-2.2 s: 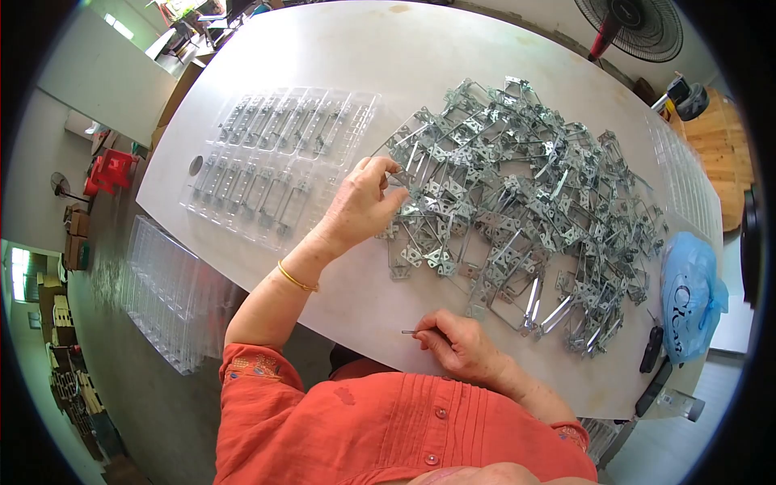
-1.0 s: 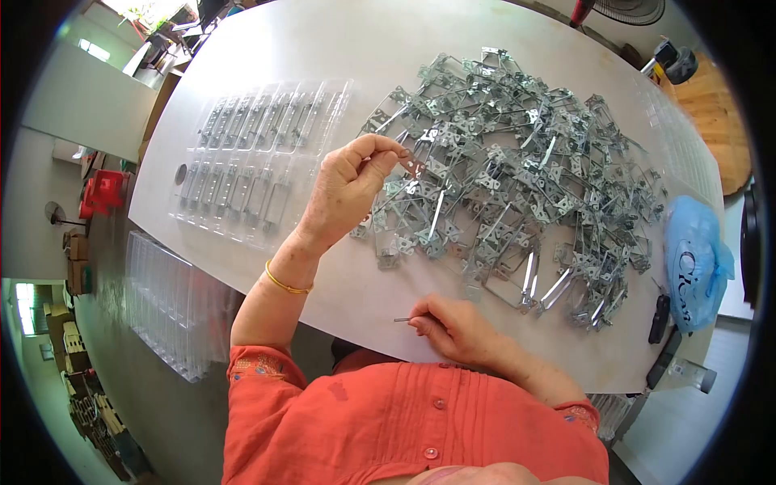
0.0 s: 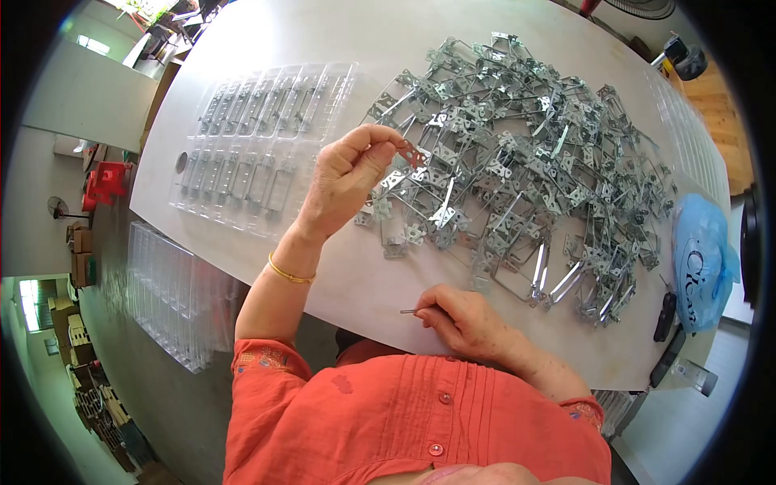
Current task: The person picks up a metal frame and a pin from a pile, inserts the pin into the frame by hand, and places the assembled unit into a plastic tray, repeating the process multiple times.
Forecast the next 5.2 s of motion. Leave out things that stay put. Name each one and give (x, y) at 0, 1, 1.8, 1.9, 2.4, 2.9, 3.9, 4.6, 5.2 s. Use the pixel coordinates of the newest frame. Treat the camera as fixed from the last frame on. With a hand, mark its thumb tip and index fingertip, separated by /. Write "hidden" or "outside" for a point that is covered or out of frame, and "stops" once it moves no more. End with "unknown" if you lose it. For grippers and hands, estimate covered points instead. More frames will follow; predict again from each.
small metal pin: (409, 312) (420, 292) (424, 298) (425, 298) (423, 296) (481, 271) (527, 249) (513, 242) (510, 251)
metal frame with end plates: (398, 173) (448, 232) (439, 255) (439, 259) (422, 228) (460, 268) (494, 264) (476, 238) (472, 244)
left hand: (392, 147)/(406, 143) (442, 208)/(450, 200) (433, 243)/(439, 233) (436, 252)/(446, 242) (410, 191)/(421, 186) (461, 244)/(465, 241) (491, 239)/(496, 258) (483, 254)/(472, 245) (474, 262)/(465, 246)
right hand: (428, 314)/(425, 309) (429, 301)/(430, 288) (433, 305)/(435, 292) (432, 306)/(435, 293) (439, 307)/(444, 297) (486, 280)/(490, 268) (528, 263)/(534, 250) (514, 258)/(521, 251) (512, 263)/(521, 255)

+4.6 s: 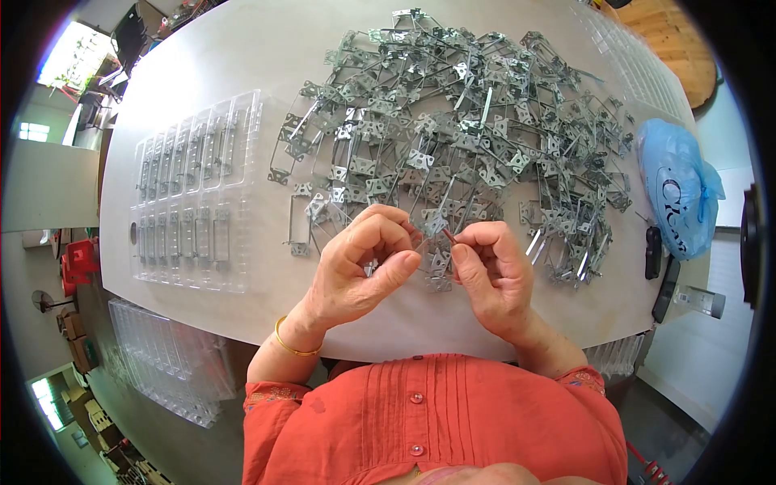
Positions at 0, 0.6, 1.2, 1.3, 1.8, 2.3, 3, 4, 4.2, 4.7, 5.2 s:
small metal pin: (450, 238) (448, 249) (448, 251) (448, 252) (447, 256) (438, 258) (463, 266) (455, 248) (456, 247) (464, 276) (449, 284)
metal frame with end plates: (406, 246) (403, 254) (397, 252) (398, 251) (398, 256) (402, 265) (426, 300) (406, 267) (406, 267) (407, 280) (399, 294)
left hand: (417, 261)/(404, 255) (411, 271)/(395, 259) (403, 270)/(392, 256) (403, 270)/(392, 256) (402, 273)/(391, 259) (410, 279)/(397, 266) (419, 318)/(421, 313) (393, 248)/(417, 263) (393, 252)/(415, 266) (392, 255)/(403, 279) (382, 265)/(390, 290)
right hand: (455, 254)/(461, 245) (455, 259)/(460, 251) (454, 264)/(459, 252) (455, 263)/(458, 251) (455, 265)/(458, 257) (459, 265)/(449, 250) (456, 274)/(466, 273) (462, 261)/(471, 252) (461, 262)/(469, 254) (446, 275)/(459, 263) (451, 276)/(456, 271)

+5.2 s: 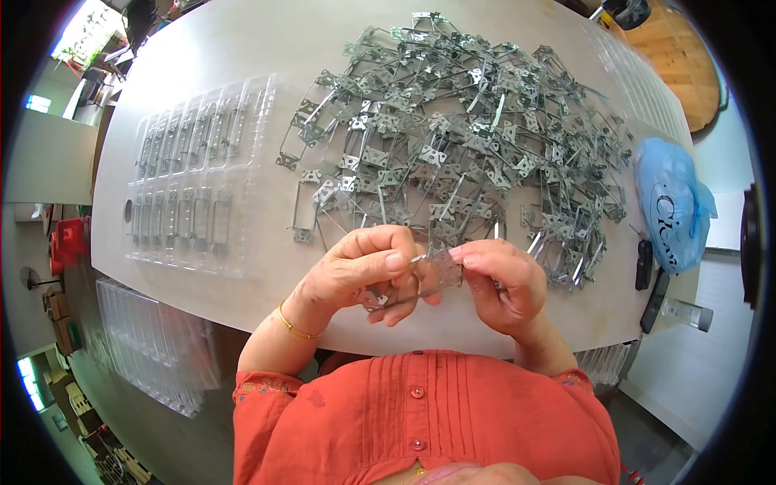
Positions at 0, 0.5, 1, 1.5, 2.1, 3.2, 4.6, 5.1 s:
small metal pin: (461, 274) (455, 245) (457, 258) (457, 255) (474, 234) (453, 251) (465, 265) (503, 244)
metal frame with end plates: (412, 281) (417, 259) (428, 256) (427, 258) (417, 236) (416, 271) (436, 292) (399, 278)
left hand: (399, 250)/(403, 277) (410, 246)/(415, 264) (432, 275)/(426, 268) (420, 259)/(418, 261) (387, 256)/(427, 197) (427, 266)/(435, 262) (430, 313)/(436, 282) (406, 259)/(435, 273)
right hand: (461, 267)/(470, 261) (465, 257)/(467, 245) (461, 262)/(465, 257) (472, 253)/(476, 244) (482, 253)/(472, 246) (463, 268)/(460, 262) (464, 268)/(467, 271) (504, 245)/(505, 236)

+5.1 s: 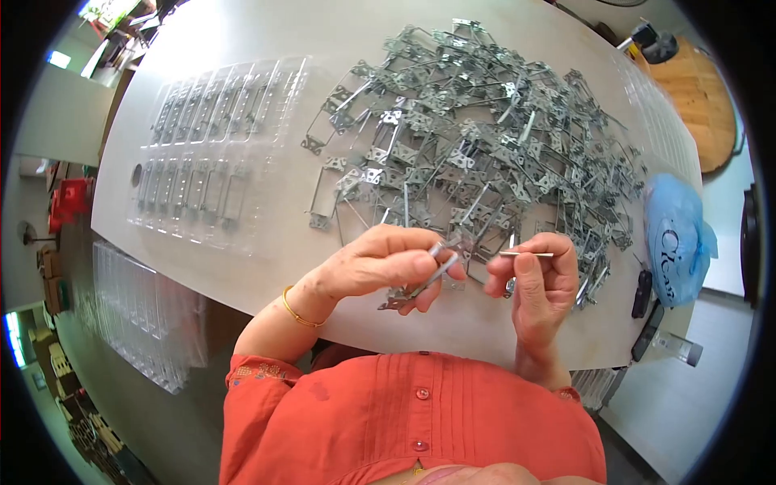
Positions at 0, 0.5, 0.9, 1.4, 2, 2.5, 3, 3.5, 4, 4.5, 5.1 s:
small metal pin: (525, 255) (485, 254) (479, 255) (482, 289) (474, 255) (483, 261) (477, 257) (471, 253) (512, 225) (506, 229) (497, 239)
metal frame with end plates: (422, 275) (431, 277) (433, 285) (425, 292) (420, 269) (444, 264) (440, 261) (438, 256) (397, 234) (328, 210) (263, 189)
left hand: (435, 257)/(455, 275) (439, 256)/(464, 280) (444, 272)/(467, 290) (434, 269)/(456, 308) (418, 247)/(453, 279) (454, 289)/(457, 265) (450, 296)/(453, 252) (451, 275)/(459, 235) (413, 220)/(419, 213) (409, 301)/(428, 291) (244, 216)/(247, 211)
right hand: (526, 255)/(527, 246) (492, 269)/(503, 258) (484, 266)/(496, 260) (479, 275)/(493, 267) (484, 266)/(489, 257) (479, 269)/(485, 264) (473, 274)/(476, 268) (472, 268)/(475, 260) (511, 243)/(510, 235) (508, 244)/(499, 237) (496, 251)/(491, 242)

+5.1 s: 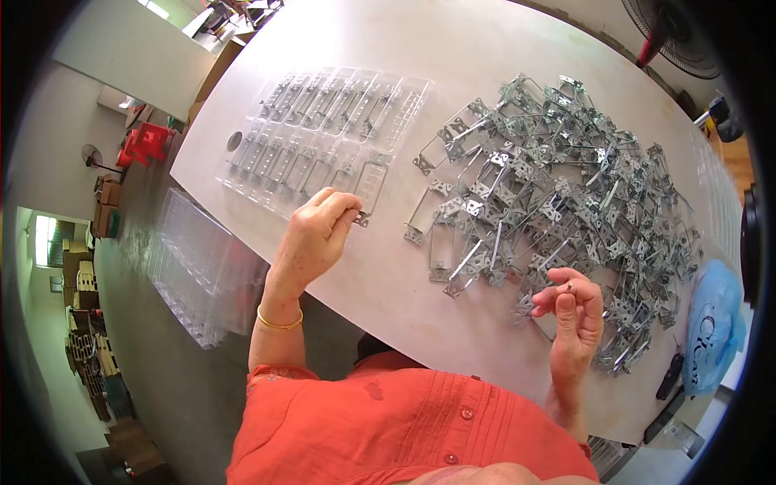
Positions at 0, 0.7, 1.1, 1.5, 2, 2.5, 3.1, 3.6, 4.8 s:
small metal pin: (569, 287) (556, 294) (553, 296) (554, 299) (545, 305) (530, 306) (533, 294) (532, 296) (547, 303)
metal frame with end plates: (427, 211) (427, 211) (427, 211) (420, 208) (502, 307) (498, 310) (493, 301) (493, 308) (491, 298)
left hand: (352, 210)/(357, 205) (350, 210)/(352, 204) (400, 228)/(404, 214) (403, 227)/(412, 222) (476, 307)/(478, 311) (482, 297)/(486, 314) (484, 310)/(485, 324) (480, 327)/(481, 324) (470, 293)/(472, 320)
right hand: (566, 297)/(563, 289) (556, 305)/(553, 298) (553, 306)/(551, 299) (554, 308)/(553, 300) (548, 313)/(549, 305) (534, 315)/(539, 309) (537, 312)/(541, 309) (531, 316)/(530, 306) (546, 313)/(556, 306)

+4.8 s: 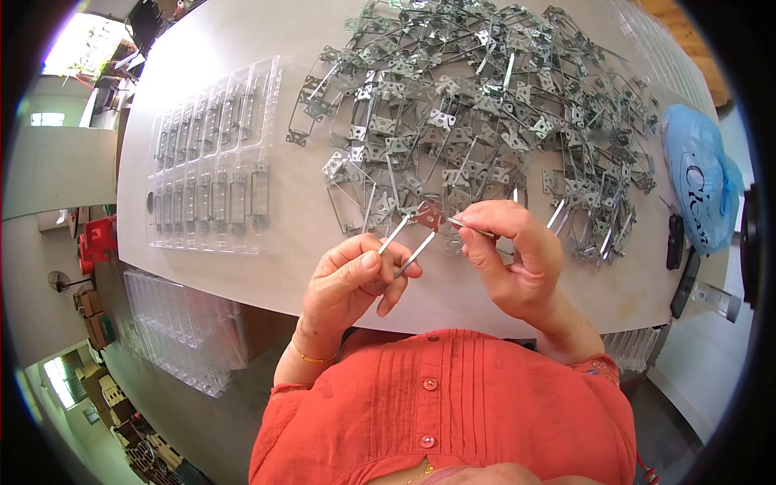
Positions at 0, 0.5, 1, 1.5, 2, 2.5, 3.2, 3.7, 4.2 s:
small metal pin: (461, 224) (461, 245) (444, 256) (444, 237) (443, 236) (444, 247) (526, 199) (520, 188) (512, 193)
metal frame with end plates: (407, 241) (412, 256) (406, 281) (402, 258) (423, 257) (412, 250) (484, 213) (478, 206) (472, 213)
left hand: (367, 250)/(386, 275) (376, 260)/(389, 287) (357, 277)/(372, 307) (363, 266)/(382, 289) (412, 284)/(409, 285) (391, 276)/(399, 287) (375, 257)/(368, 234) outside/(554, 483) outside/(500, 479)
right hand: (468, 235)/(472, 224) (455, 241)/(464, 235) (456, 254)/(455, 246) (461, 251)/(462, 240) (456, 255)/(461, 250) (455, 254)/(455, 250) (515, 216)/(513, 207) (523, 206)/(514, 194) (514, 208)/(506, 198)

